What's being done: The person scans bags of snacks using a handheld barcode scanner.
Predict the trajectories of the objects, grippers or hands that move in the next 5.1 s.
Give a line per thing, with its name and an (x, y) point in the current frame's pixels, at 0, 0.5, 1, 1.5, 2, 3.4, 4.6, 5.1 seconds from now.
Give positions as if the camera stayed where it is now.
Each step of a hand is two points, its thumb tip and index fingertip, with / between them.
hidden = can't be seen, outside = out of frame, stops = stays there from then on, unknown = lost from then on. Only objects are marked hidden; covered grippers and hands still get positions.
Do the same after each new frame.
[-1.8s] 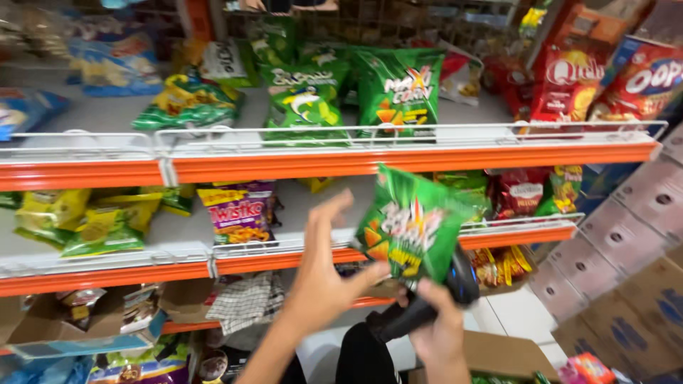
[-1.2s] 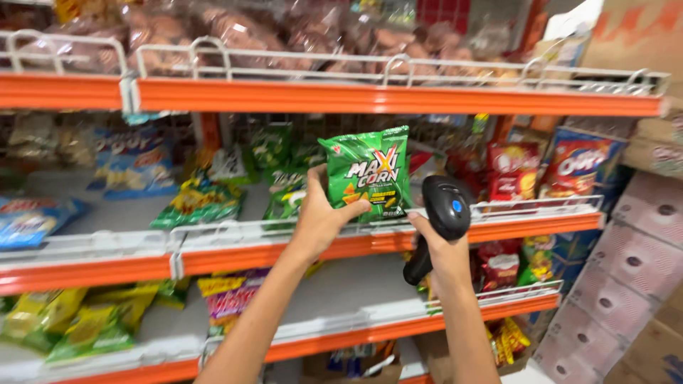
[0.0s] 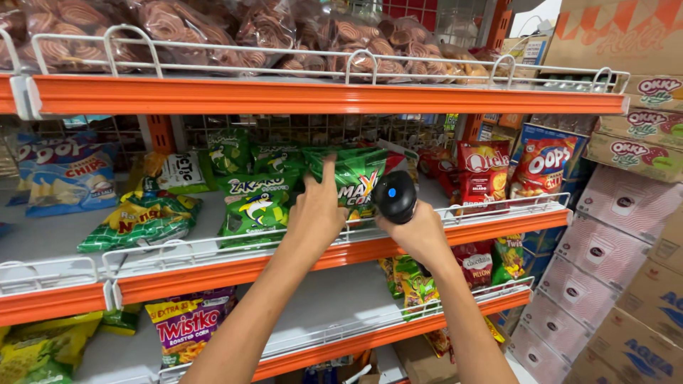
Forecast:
black handheld barcode scanner: (395, 198) (426, 225) outside outside outside outside (327, 291) (271, 243)
green Zakzaku snack bag: hidden hidden outside outside outside outside (271, 200) (262, 178)
left hand: (344, 214)/(329, 148) (355, 220)/(376, 173) outside outside outside outside (236, 280)/(159, 204) (239, 220)/(198, 161)
right hand: (379, 218)/(390, 214) (401, 243)/(407, 239) outside outside outside outside (292, 302)/(301, 278) (242, 269)/(251, 259)

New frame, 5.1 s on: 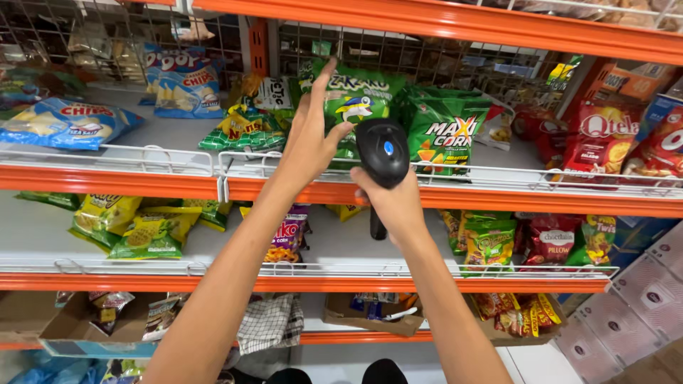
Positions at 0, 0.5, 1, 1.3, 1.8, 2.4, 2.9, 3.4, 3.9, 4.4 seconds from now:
black handheld barcode scanner: (382, 155) (379, 171) outside outside outside outside outside outside outside (439, 352)
green Zakzaku snack bag: (352, 107) (362, 130) hidden hidden hidden hidden hidden hidden hidden (365, 175)
green Zakzaku snack bag: hidden hidden outside outside outside outside outside outside outside (369, 357)
left hand: (355, 128)/(331, 62) (353, 158)/(341, 105) (464, 381)/(470, 368) outside outside outside outside outside outside (333, 360)/(322, 305)
right hand: (354, 173)/(361, 167) (358, 187)/(374, 162) outside/(492, 383) outside outside outside outside outside outside (407, 377)/(418, 338)

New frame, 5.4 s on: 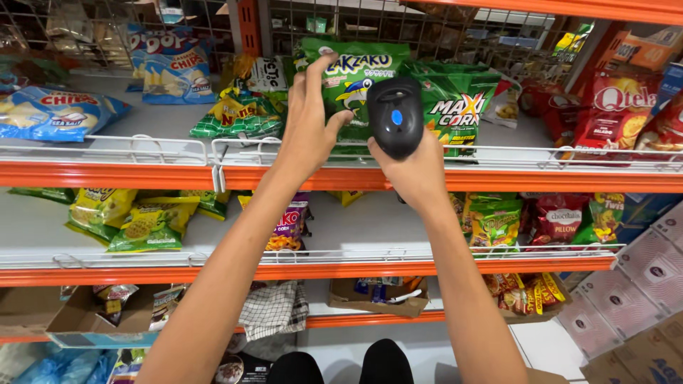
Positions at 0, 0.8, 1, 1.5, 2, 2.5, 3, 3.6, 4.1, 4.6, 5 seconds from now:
black handheld barcode scanner: (396, 117) (383, 119) (376, 122) (505, 356) outside outside outside outside outside outside outside
green Zakzaku snack bag: (354, 85) (342, 105) (346, 99) hidden hidden hidden hidden hidden hidden hidden hidden
green and yellow Miko snack bag: outside outside outside outside outside outside outside (421, 370) (383, 364) (359, 353) (359, 353)
left hand: (349, 117)/(331, 55) (349, 138)/(332, 83) (353, 142)/(336, 87) (467, 349)/(469, 328) outside outside outside outside/(381, 362) outside/(375, 366) outside/(345, 357) outside/(345, 359)
right hand: (373, 143)/(384, 137) (368, 147)/(376, 131) (365, 152)/(375, 127) (475, 363)/(484, 365) outside outside outside outside outside/(436, 383) outside outside

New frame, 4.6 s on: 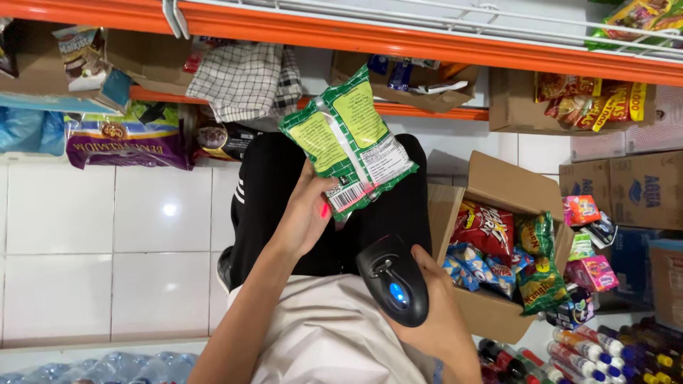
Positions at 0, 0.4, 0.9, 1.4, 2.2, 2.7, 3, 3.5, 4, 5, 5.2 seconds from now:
black handheld barcode scanner: (393, 281) (386, 283) (389, 270) (379, 287) (402, 206) (432, 178) (445, 180) (412, 231) (366, 295) (459, 181) (426, 123)
green and yellow Miko snack bag: (348, 144) (347, 145) (346, 147) (347, 152) (346, 159) (357, 164) (389, 137) (358, 140) (347, 145) (393, 161) (342, 116)
left hand: (332, 183)/(329, 146) (330, 180)/(328, 147) (343, 187)/(328, 149) (346, 183)/(336, 155) (358, 200)/(349, 172) (356, 201)/(350, 169) (367, 197)/(351, 157) (369, 184)/(371, 162) (366, 193)/(370, 170) (340, 221)/(311, 112) (310, 139)/(290, 27)
right hand: (381, 300)/(384, 283) (374, 298)/(383, 285) (376, 283)/(386, 265) (376, 307)/(383, 284) (387, 206)/(404, 194) (382, 198)/(399, 177) (394, 182)/(437, 169) (381, 250)/(387, 237) (342, 328)/(349, 305) (413, 192)/(429, 144) (382, 153)/(378, 98)

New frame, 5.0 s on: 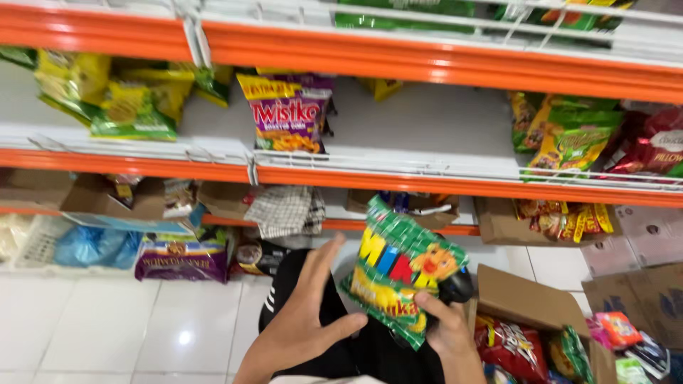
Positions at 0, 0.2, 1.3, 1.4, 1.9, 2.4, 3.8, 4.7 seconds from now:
black handheld barcode scanner: (457, 286) (420, 243) (427, 27) outside outside outside outside (409, 37)
green and yellow Miko snack bag: (401, 272) (360, 244) (305, 2) outside outside outside outside outside
left hand: (364, 320)/(339, 242) (342, 261)/(327, 198) outside outside outside outside outside outside
right hand: (421, 297)/(428, 257) (391, 266)/(385, 227) (337, 56)/outside outside outside outside (323, 2)/outside (366, 66)/(386, 56)

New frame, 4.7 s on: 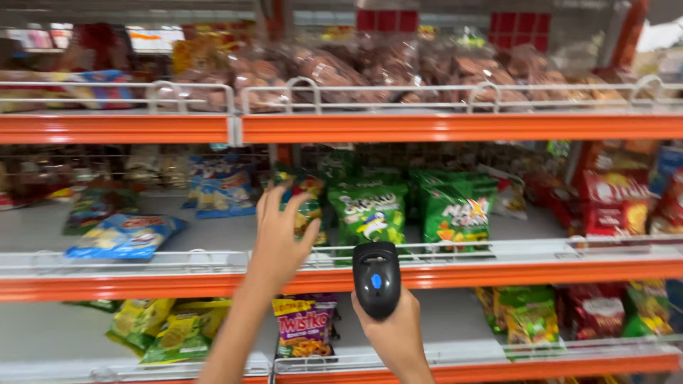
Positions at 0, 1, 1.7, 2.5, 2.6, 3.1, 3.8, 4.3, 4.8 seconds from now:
black handheld barcode scanner: (376, 281) outside outside outside outside outside outside outside outside
left hand: (317, 224)/(306, 195) outside outside outside outside outside outside outside outside
right hand: (354, 298)/(365, 291) outside outside outside outside outside outside outside outside

